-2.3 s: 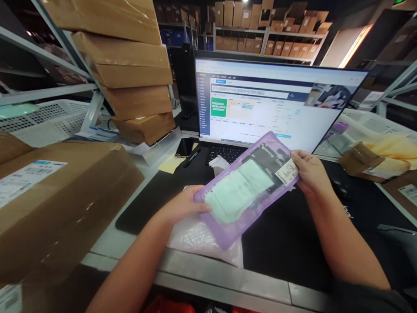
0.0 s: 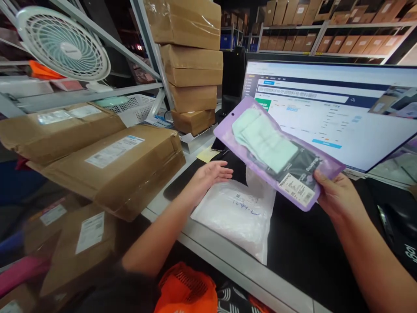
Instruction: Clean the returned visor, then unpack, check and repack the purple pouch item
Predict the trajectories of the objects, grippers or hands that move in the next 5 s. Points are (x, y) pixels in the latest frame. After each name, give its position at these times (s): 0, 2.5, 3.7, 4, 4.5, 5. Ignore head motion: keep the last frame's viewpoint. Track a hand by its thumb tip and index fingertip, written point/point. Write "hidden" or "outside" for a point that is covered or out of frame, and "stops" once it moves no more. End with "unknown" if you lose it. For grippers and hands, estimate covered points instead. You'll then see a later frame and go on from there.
purple plastic pouch: (277, 154) (238, 206) (239, 212) (227, 225) (217, 239) (217, 242)
mint green socks on black card: (270, 146) (243, 197) (246, 205) (240, 227) (223, 245) (219, 244)
left hand: (221, 163)/(228, 163) (235, 176)/(219, 184) (238, 180)/(229, 183) (259, 199)/(251, 211) (255, 208)/(244, 224) (249, 217)/(245, 227)

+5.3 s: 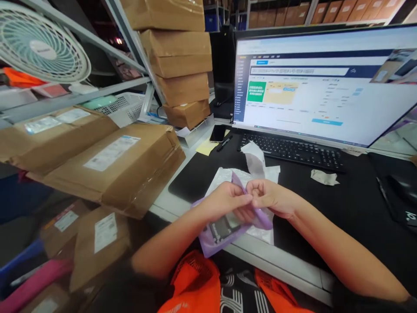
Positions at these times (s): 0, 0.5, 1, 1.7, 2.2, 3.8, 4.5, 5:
purple plastic pouch: (225, 223) (225, 221) (222, 221) (234, 224) (238, 220) (245, 206) (257, 210) (247, 210)
mint green socks on black card: (228, 222) (230, 219) (228, 217) (236, 219) (239, 216) (249, 193) (261, 206) (297, 183)
left hand: (259, 199)/(253, 212) (257, 194)/(251, 205) (253, 194)/(249, 203) (258, 201)/(260, 206) (260, 193)/(257, 202) unknown
right hand: (251, 207)/(250, 199) (249, 196)/(251, 194) (247, 195)/(248, 192) (256, 197)/(253, 193) (257, 187)/(258, 190) (275, 185)/(282, 186) (280, 206)/(269, 189) (318, 177)/(318, 176)

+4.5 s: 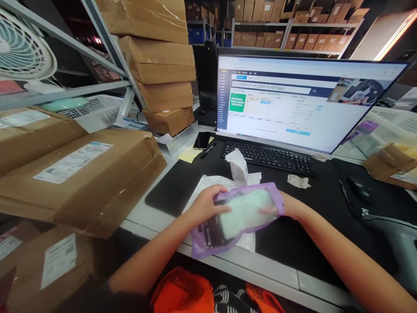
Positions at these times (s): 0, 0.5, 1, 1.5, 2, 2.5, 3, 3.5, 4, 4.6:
purple plastic pouch: (238, 217) (229, 218) (210, 212) (173, 213) stops
mint green socks on black card: (242, 213) (276, 188) (337, 170) (239, 207) (252, 198) (245, 207) (240, 211) (234, 214) (236, 217) (238, 213)
left hand: (231, 208)/(227, 195) (212, 195)/(203, 203) (194, 182)/(189, 182) (234, 213)/(243, 194) (216, 225)/(213, 215) (204, 216)/(198, 202) (210, 225)/(199, 206) (208, 225)/(199, 210) (206, 224)/(207, 223) (204, 221)/(202, 224)
right hand: (260, 211)/(250, 196) (292, 182)/(293, 181) (371, 158)/(360, 155) (248, 201)/(257, 212) (285, 175)/(286, 180) (288, 204)/(295, 206) (276, 195)/(274, 190) (251, 209)/(248, 208) (246, 253)/(245, 258) (268, 199)/(262, 195)

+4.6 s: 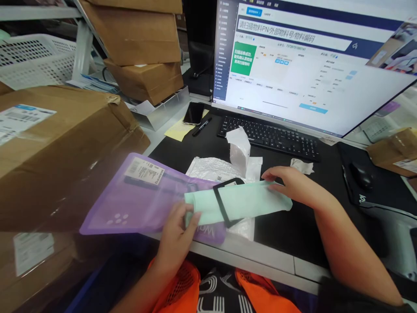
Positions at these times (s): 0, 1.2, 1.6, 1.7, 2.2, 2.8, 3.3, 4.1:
mint green socks on black card: (237, 202) (226, 189) (270, 191) (264, 189) (271, 185) (258, 184) (246, 177) (223, 154)
left hand: (198, 212)/(196, 214) (212, 193)/(211, 193) (246, 203)/(251, 182) (239, 190)/(241, 179) (247, 184)/(230, 169) (237, 170)/(234, 158) (238, 169)/(234, 162) (210, 158)/(209, 139)
right hand: (271, 186)/(264, 182) (234, 222)/(234, 166) (233, 216)/(230, 185) (234, 214)/(238, 173) (240, 211)/(275, 151) (270, 181)/(268, 153) (220, 120)/(236, 127) (219, 54)/(219, 71)

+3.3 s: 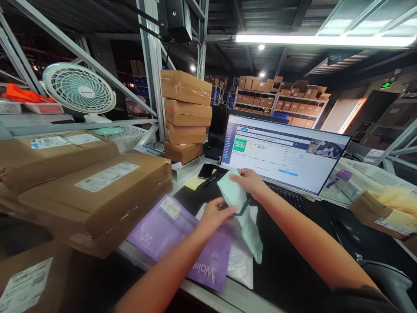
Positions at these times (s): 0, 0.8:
mint green socks on black card: (242, 211) (229, 196)
left hand: (237, 201)/(235, 202) (223, 193)/(221, 185)
right hand: (228, 175)/(236, 180) (228, 146)/(228, 153)

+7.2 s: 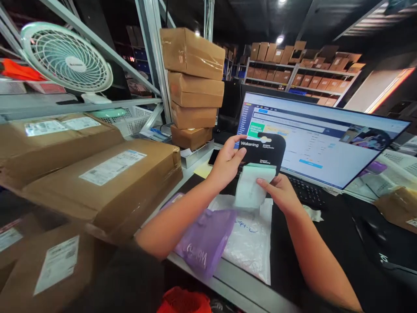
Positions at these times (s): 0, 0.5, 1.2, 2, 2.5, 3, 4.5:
purple plastic pouch: (195, 233) (195, 233) (186, 229) (185, 230) (188, 225) (187, 226) (203, 209)
mint green socks on black card: (257, 174) (267, 176) (278, 243) (266, 259) (266, 285) (265, 278) (252, 268)
left hand: (246, 150)/(247, 140) (225, 187)/(224, 187) (209, 285)/(210, 259) (214, 275)/(209, 259) (211, 269)/(209, 267) (205, 273)/(208, 276) (217, 247)/(222, 255)
right hand: (255, 182)/(251, 178) (270, 180)/(264, 176) (285, 239)/(285, 245) (261, 245)/(260, 244) (263, 270)/(261, 268) (257, 264)/(262, 257) (240, 245)/(242, 238)

